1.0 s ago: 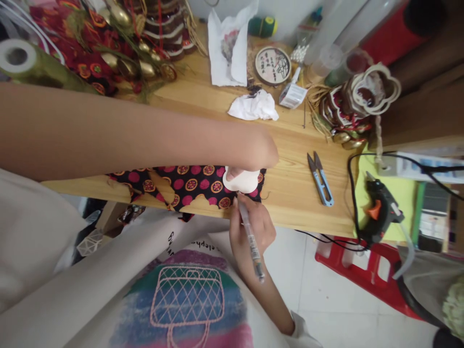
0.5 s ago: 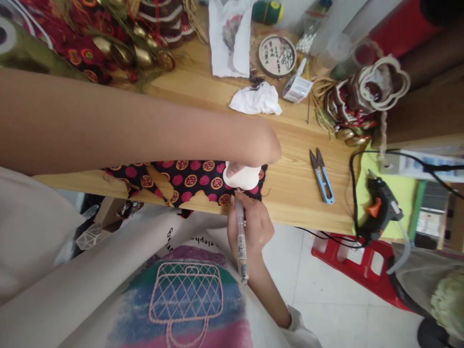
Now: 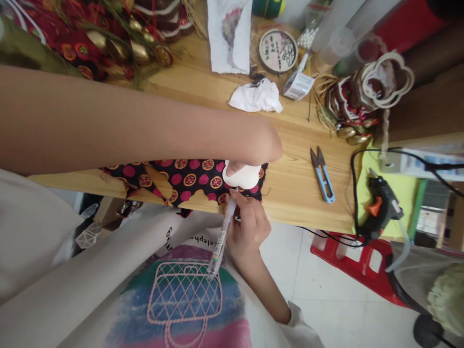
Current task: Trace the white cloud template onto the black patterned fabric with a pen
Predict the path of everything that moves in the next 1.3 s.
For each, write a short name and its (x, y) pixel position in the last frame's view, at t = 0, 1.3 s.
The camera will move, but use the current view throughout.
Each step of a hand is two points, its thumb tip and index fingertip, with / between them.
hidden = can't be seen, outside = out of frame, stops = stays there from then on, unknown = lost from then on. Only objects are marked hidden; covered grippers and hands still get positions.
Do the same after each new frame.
right hand: (236, 205)/(229, 193) (224, 197)/(221, 191)

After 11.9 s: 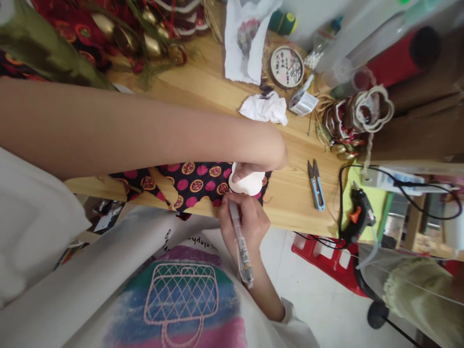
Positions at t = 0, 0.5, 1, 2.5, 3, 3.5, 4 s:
clear plastic pen: (241, 243) (223, 231) (236, 244) (243, 245) (233, 243) (231, 244) (231, 239)
right hand: (229, 200)/(225, 198) (225, 190)/(222, 189) (230, 204)/(226, 204) (233, 212)/(231, 201) (229, 206)/(226, 196) (228, 206)/(228, 197) (227, 203)/(224, 191)

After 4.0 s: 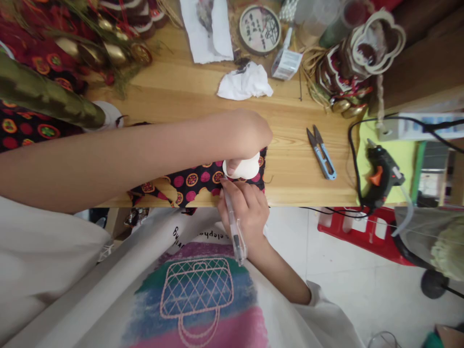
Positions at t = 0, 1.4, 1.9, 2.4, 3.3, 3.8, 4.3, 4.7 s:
clear plastic pen: (234, 224) (247, 230) (237, 224) (237, 221) (241, 228) (232, 224) (247, 236) (236, 225)
right hand: (225, 190)/(218, 179) (232, 195)/(229, 187) (225, 188)/(220, 181) (223, 186)/(218, 177) (227, 192)/(220, 183) (222, 187)/(217, 178) (235, 198)/(229, 190) (226, 193)/(220, 183)

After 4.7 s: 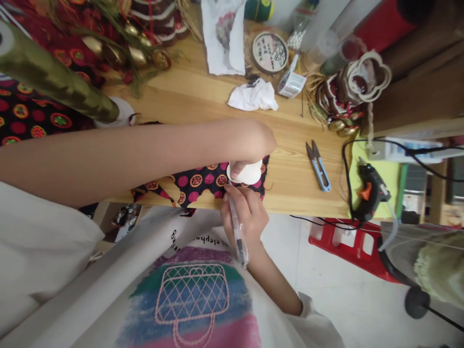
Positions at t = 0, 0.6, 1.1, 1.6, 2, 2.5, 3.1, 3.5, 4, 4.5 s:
clear plastic pen: (236, 228) (258, 218) (262, 224) (316, 133) (298, 115) (303, 114) (304, 109) (299, 111) (303, 109) (304, 110)
left hand: (230, 172)/(244, 163) (233, 168)/(243, 158) (236, 175)/(240, 176) (244, 181)/(247, 172) (241, 182)/(249, 170) (241, 183)/(250, 169) (243, 191)/(251, 168) (244, 197)/(251, 173) (242, 196)/(250, 171) (239, 197)/(250, 170)
right hand: (229, 196)/(224, 186) (255, 195)/(258, 180) (256, 192)/(254, 182) (278, 129)/(267, 149) (263, 122)/(259, 145) (262, 124)/(257, 143) (262, 124)/(255, 139) (257, 130)/(252, 142) (260, 129)/(258, 143) (262, 127)/(259, 142)

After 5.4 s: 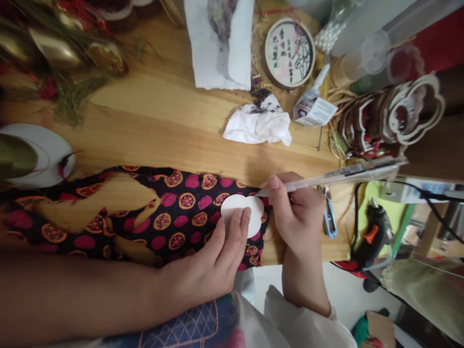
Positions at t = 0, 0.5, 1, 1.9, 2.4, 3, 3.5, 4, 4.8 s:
clear plastic pen: (331, 177) (326, 188) (330, 179) (319, 184) (326, 182) (317, 191) (330, 186) (312, 195) (322, 189)
left hand: (230, 257)/(247, 222) (233, 256)/(246, 222) (235, 249)/(247, 221) (244, 245)/(258, 218) (244, 245)/(258, 217) (248, 245)/(259, 217) (247, 245)/(258, 216) (250, 245)/(256, 217) (246, 244)/(259, 217)
right hand: (269, 180)/(262, 194) (263, 187)/(256, 196) (271, 181)/(262, 191) (266, 186)/(258, 196) (270, 183)/(264, 199) (264, 191)/(257, 200) (275, 184)/(269, 201) (265, 194)/(258, 205) (280, 189)/(277, 209)

